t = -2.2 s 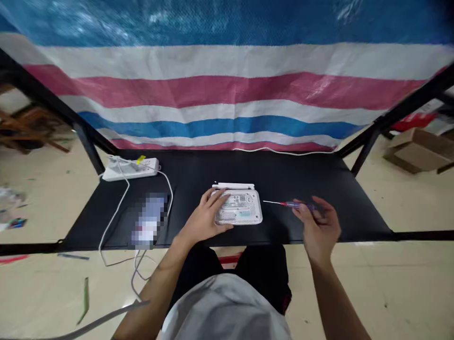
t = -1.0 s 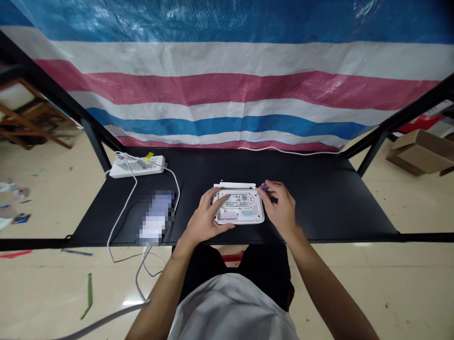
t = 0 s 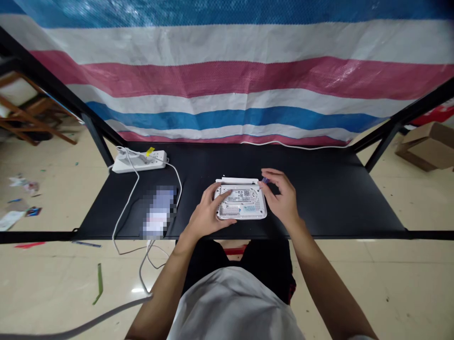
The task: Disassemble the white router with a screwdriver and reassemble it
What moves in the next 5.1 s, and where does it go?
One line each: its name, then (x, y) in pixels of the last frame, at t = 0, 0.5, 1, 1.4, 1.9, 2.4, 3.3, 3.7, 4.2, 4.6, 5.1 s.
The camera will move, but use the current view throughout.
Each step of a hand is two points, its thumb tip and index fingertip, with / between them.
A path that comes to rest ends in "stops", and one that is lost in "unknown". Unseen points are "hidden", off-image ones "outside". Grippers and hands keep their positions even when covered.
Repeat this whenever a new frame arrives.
left hand: (235, 221)/(231, 191) (235, 221)/(232, 191) (235, 222)/(232, 191) (236, 221)/(231, 191) (261, 221)/(259, 194) (258, 223)/(253, 186) stops
right hand: (263, 184)/(262, 175) (269, 183)/(267, 173) (267, 184)/(266, 177) (265, 184)/(268, 177) (265, 182)/(265, 174) (267, 186)/(269, 177) (268, 185)/(270, 176) (269, 184)/(271, 175) (261, 184)/(266, 178) (262, 184)/(261, 175) (267, 183)/(265, 174)

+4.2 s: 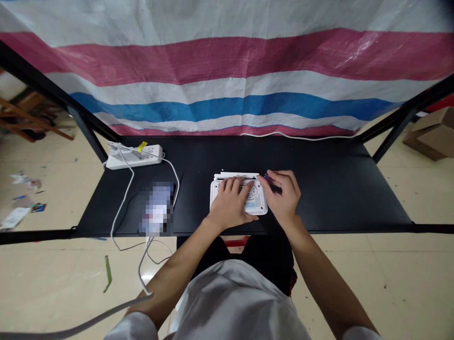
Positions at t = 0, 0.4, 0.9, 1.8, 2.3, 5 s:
right hand: (262, 179)/(266, 172) (262, 179)/(261, 169) (268, 178)/(266, 168) (266, 180)/(266, 171) (267, 180)/(264, 170) (272, 181)/(272, 169)

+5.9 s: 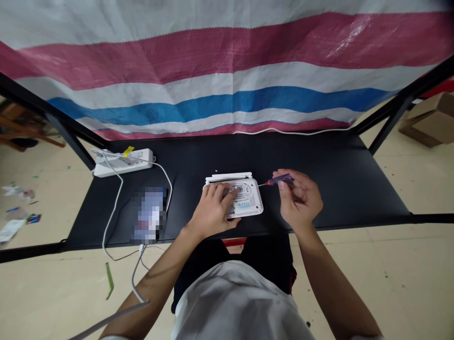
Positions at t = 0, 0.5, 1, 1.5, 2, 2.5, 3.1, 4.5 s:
screwdriver with purple and red handle: (275, 180) (260, 176) (262, 174) (259, 175) (259, 175) (257, 176) (256, 177) (261, 176)
right hand: (279, 186)/(289, 173) (262, 179)/(260, 169) (265, 177)/(265, 165) (255, 180)/(256, 169) (258, 179)/(259, 168) (259, 181)/(255, 170) (254, 181)/(252, 169) (262, 176)/(262, 167)

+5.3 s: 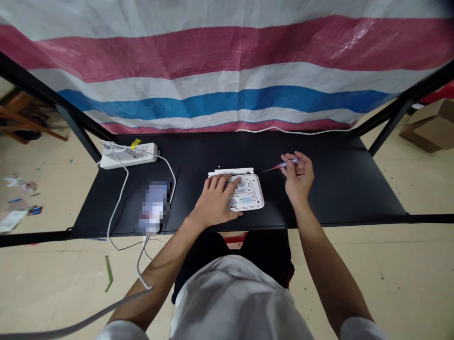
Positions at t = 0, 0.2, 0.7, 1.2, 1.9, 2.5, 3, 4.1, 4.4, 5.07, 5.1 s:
screwdriver with purple and red handle: (282, 164) (282, 167) (283, 190) (268, 196) (267, 196) (264, 198) (262, 199) (265, 198) stops
left hand: (241, 213)/(240, 178) (241, 213)/(241, 178) (242, 213)/(242, 180) (241, 214)/(243, 181) (241, 214)/(243, 180) (242, 214)/(243, 180) (243, 214)/(243, 181) (245, 215)/(245, 181) (245, 213)/(244, 181) (245, 213)/(247, 184) (245, 213)/(247, 184)
right hand: (288, 161)/(294, 154) (292, 163)/(297, 162) (289, 188)/(304, 181) (270, 203)/(271, 192) (264, 200)/(268, 191) (266, 202)/(262, 192) (262, 202)/(260, 193) (265, 199)/(264, 191) (264, 200)/(265, 191) (265, 199)/(262, 186) (264, 200)/(262, 188)

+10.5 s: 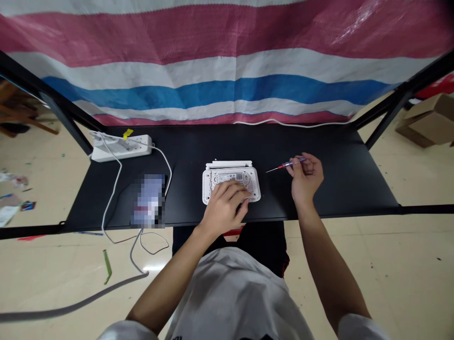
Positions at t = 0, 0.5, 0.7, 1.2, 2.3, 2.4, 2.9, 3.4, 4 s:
screwdriver with purple and red handle: (287, 164) (284, 163) (284, 165) (287, 170) (306, 163) (311, 157) (283, 150) (214, 162) (206, 162)
left hand: (246, 200)/(252, 196) (241, 201)/(247, 197) (238, 200)/(243, 197) (229, 201)/(234, 196) (275, 188)/(275, 177) (274, 189)/(276, 178) (224, 171)/(227, 168) (219, 187)/(211, 169) (221, 184)/(213, 168)
right hand: (294, 159)/(302, 155) (291, 161)/(299, 157) (291, 164)/(299, 159) (294, 173)/(293, 169) (311, 167)/(320, 162) (318, 162)/(327, 158) (290, 149)/(308, 140) (214, 168)/(214, 154) (207, 167)/(200, 159)

